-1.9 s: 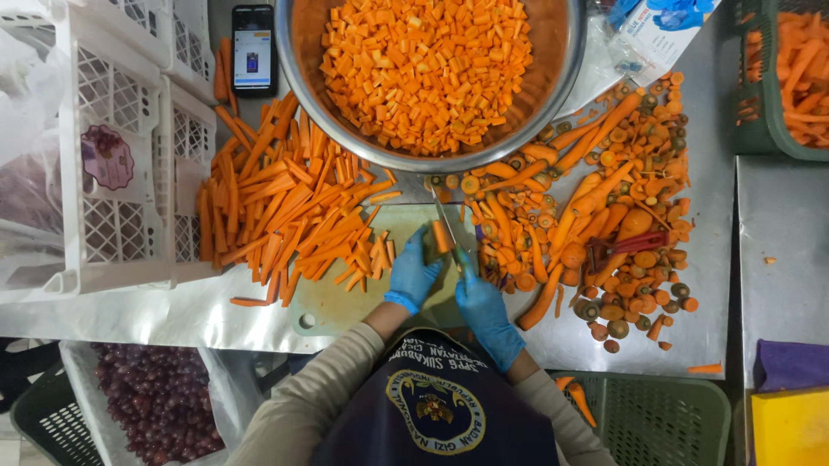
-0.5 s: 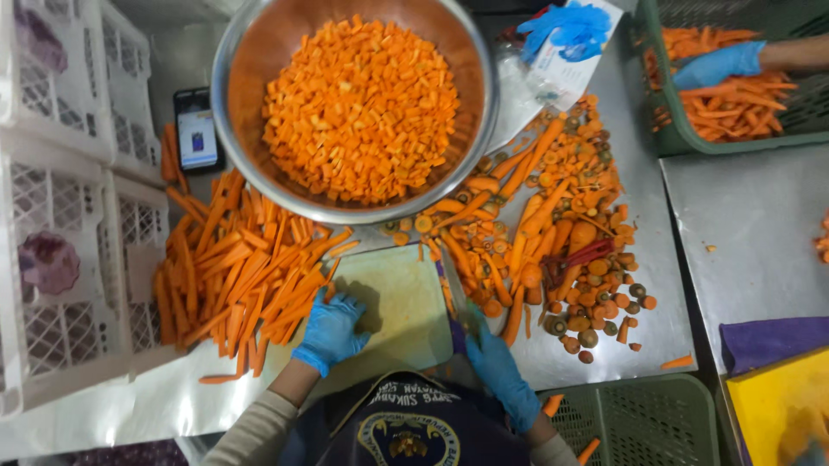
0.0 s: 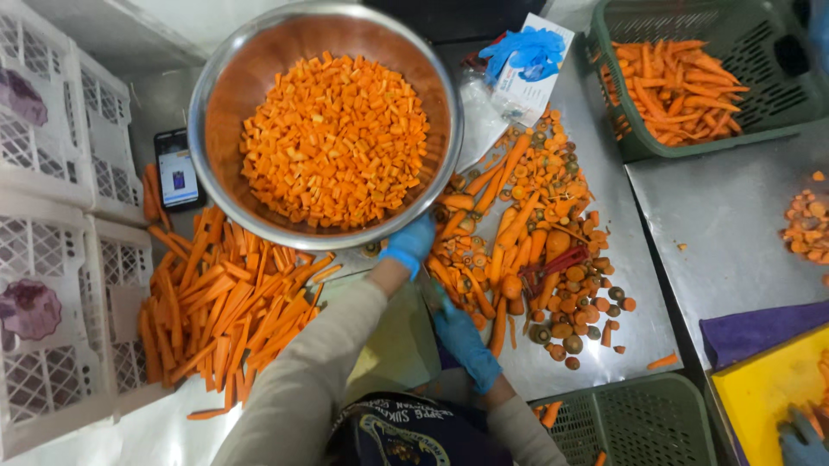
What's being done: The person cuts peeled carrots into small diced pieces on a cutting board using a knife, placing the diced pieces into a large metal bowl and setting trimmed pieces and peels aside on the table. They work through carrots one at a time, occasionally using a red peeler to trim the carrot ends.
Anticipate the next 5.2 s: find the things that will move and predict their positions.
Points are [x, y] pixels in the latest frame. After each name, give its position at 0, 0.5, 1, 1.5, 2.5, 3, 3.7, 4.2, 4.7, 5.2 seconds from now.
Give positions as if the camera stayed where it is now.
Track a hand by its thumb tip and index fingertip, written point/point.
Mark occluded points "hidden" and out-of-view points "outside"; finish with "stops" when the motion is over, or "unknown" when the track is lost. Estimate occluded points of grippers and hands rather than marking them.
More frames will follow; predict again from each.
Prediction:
kitchen knife: [429, 287] [420, 297] [412, 285] [420, 302] [405, 309] [413, 285] [387, 305] [388, 316] stops
slender peeled carrot: [412, 272] [401, 317] [398, 310] [407, 309] [402, 323] [392, 329] [395, 321] [393, 321] [397, 322] [400, 327]
left hand: [434, 210]/[430, 192] [383, 338]/[382, 315] [396, 331]/[404, 316] [404, 340]/[416, 318] [399, 333]/[396, 321] [387, 317]/[386, 296] [390, 329]/[387, 310] [394, 335]/[384, 314] [393, 334]/[390, 323] [392, 336]/[391, 327]
right hand: [432, 309]/[433, 282] [436, 330]/[434, 300] [424, 321]/[427, 292] [435, 347]/[439, 315] [434, 360]/[418, 323] [425, 329]/[430, 294] [421, 358]/[417, 342] [423, 367]/[418, 343] [424, 357]/[415, 335] [417, 353]/[414, 333]

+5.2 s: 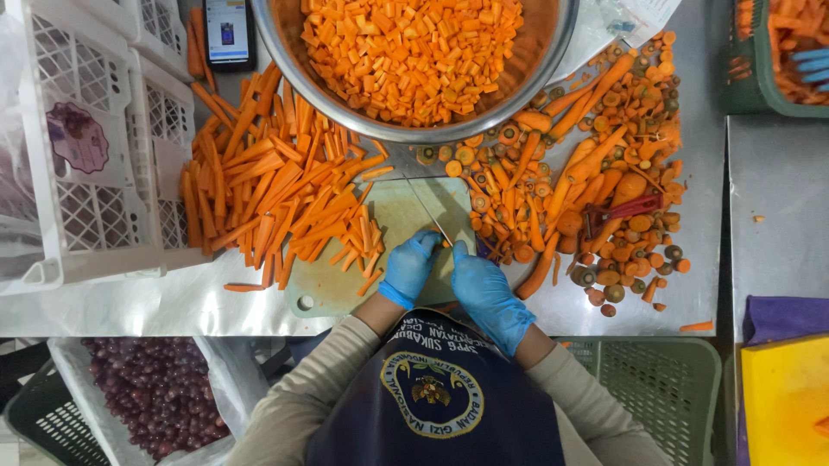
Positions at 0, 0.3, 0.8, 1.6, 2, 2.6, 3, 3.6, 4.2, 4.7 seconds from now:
kitchen knife: [437, 224] [438, 227] [436, 225] [423, 218] [444, 218] [431, 216] [426, 215] [425, 214] [461, 197] [441, 205]
slender peeled carrot: [444, 242] [441, 240] [440, 238] [429, 224] [429, 220] [425, 218] [425, 218] [423, 212] hidden hidden
split carrot half: hidden hidden hidden [445, 190] [445, 190] [445, 190] [445, 190] [445, 190] [452, 213] [436, 214]
left hand: [437, 248]/[439, 239] [433, 246]/[434, 233] [433, 242]/[430, 230] [436, 242]/[419, 216] [433, 238]/[412, 201] [437, 235]/[413, 202] [431, 237]/[412, 206] [430, 235]/[414, 208] [457, 223]/[456, 193] [443, 237]/[427, 204]
right hand: [460, 270]/[460, 251] [461, 266]/[460, 247] [452, 261]/[455, 246] [440, 250]/[445, 232] [454, 259]/[461, 228] [454, 260]/[450, 233] [451, 258]/[445, 234] [438, 249]/[438, 219] [471, 235]/[476, 207] [459, 256]/[459, 226]

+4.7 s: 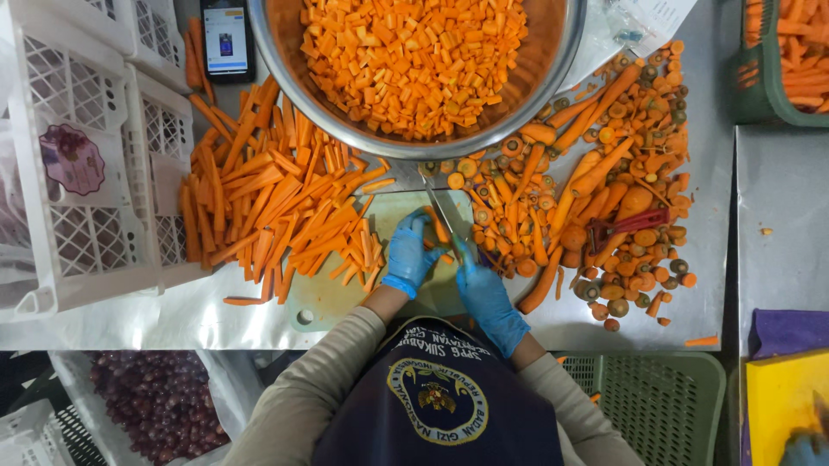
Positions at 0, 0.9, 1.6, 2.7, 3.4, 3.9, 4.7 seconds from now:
kitchen knife: [443, 217] [447, 212] [455, 251] [457, 234] [498, 215] [459, 230] [463, 234]
stubby peeled carrot: [538, 133] [538, 133] [545, 131] [451, 249] [456, 245] [446, 253] [454, 246]
left hand: [444, 250]/[428, 217] [451, 246]/[434, 220] [522, 149]/[549, 121] [452, 259]/[446, 242] [458, 254]/[448, 232] [438, 268]/[432, 256] [450, 254]/[456, 235]
right hand: [461, 270]/[461, 240] [460, 252]/[469, 224] [447, 283]/[452, 271] [476, 285]/[473, 249] [497, 259]/[513, 227] [468, 279]/[469, 253] [479, 289]/[484, 277]

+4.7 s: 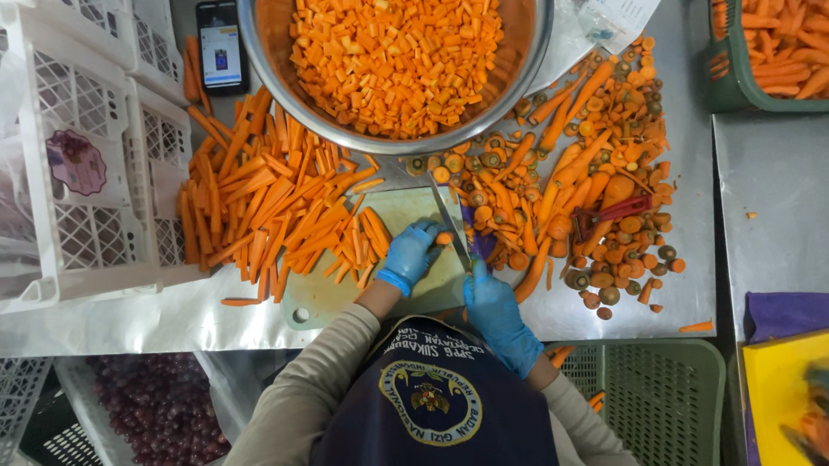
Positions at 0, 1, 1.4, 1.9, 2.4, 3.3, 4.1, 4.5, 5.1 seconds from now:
kitchen knife: [451, 228] [442, 223] [439, 222] [435, 223] [435, 217] [430, 230] stops
stubby peeled carrot: [443, 239] [437, 234] [440, 235] [442, 235] [436, 235] [422, 229] stops
left hand: [440, 248]/[445, 229] [442, 238]/[434, 233] [442, 241]/[434, 233] [442, 240]/[433, 233] [433, 239]/[429, 222] [430, 250]/[411, 213] stops
right hand: [469, 280]/[474, 269] [469, 290]/[467, 257] [464, 272]/[462, 246] [452, 262]/[455, 239] [447, 250]/[453, 245] [448, 276]/[447, 246] [450, 273]/[448, 244] [446, 264]/[445, 243] [447, 273]/[446, 245]

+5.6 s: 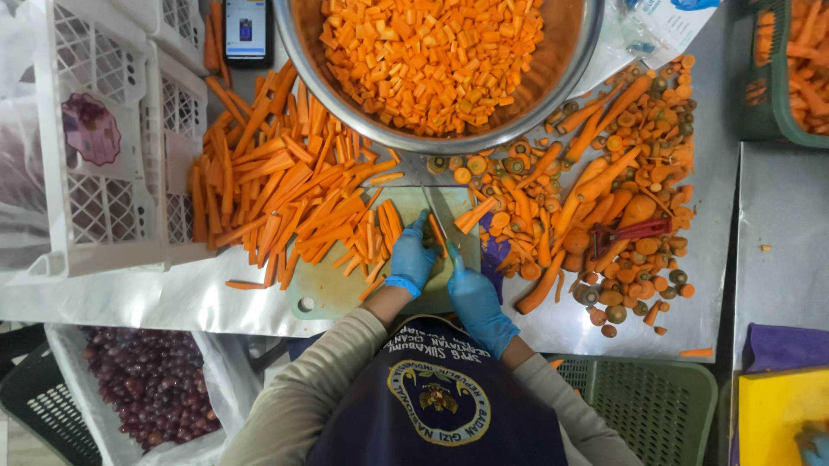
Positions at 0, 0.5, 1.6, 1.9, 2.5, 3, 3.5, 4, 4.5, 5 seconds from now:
kitchen knife: [439, 227] [434, 215] [518, 225] [469, 220] [457, 229] [448, 220] [455, 211] [491, 245] [500, 238] [508, 231]
stubby peeled carrot: [437, 234] [444, 230] [415, 234] [408, 235] [408, 235] [408, 235] [408, 235] hidden hidden hidden
split carrot half: [475, 215] [475, 215] [467, 207] [446, 226] [445, 230] [444, 232] [438, 220] hidden hidden hidden
thick tapered carrot: [592, 171] [592, 171] [592, 171] [592, 171] [592, 171] [592, 171] [592, 171] [592, 171] [597, 169] [445, 250]
left hand: [435, 248]/[425, 208] [435, 242]/[422, 212] [466, 221]/[458, 202] [449, 243]/[432, 215] [451, 251]/[431, 212] [449, 254]/[429, 213] [455, 255]/[449, 221] [410, 257]/[419, 237] [606, 194]/[607, 160] [429, 275]/[425, 250]
right hand: [455, 278]/[454, 247] [441, 264]/[439, 229] [502, 271]/[523, 240] [465, 262]/[473, 231] [464, 278]/[469, 249] [464, 273]/[461, 241] [461, 257]/[475, 228] [482, 294]/[497, 265] [458, 287]/[460, 277] [489, 280]/[500, 255]

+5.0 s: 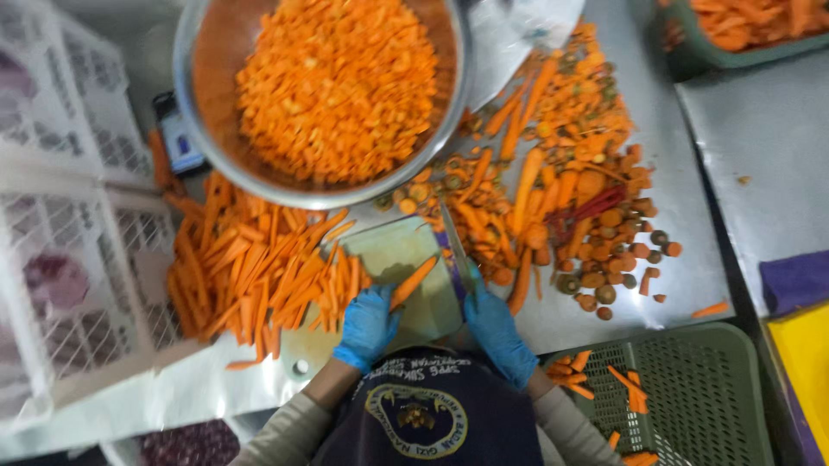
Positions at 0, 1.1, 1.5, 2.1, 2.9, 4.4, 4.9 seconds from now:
kitchen knife: [456, 249] [428, 272] [405, 260] [405, 267] [423, 296] stops
red peeler: [591, 208] [591, 208] [591, 208] [591, 208] [595, 204] [516, 293] [514, 290]
thick tapered carrot: [413, 281] [419, 282] [418, 285] [419, 280] [427, 313] [462, 296] [467, 303]
left hand: [401, 310]/[391, 287] [401, 310]/[398, 289] [401, 312]/[401, 294] [415, 304]/[419, 284] [418, 337]/[433, 302] [454, 353]/[458, 295] [460, 357]/[469, 305]
right hand: [466, 297]/[470, 269] [463, 304]/[459, 273] [461, 304]/[444, 273] [451, 292]/[449, 265] [568, 199]/[618, 185] [510, 307]/[535, 275] [502, 309]/[521, 276]

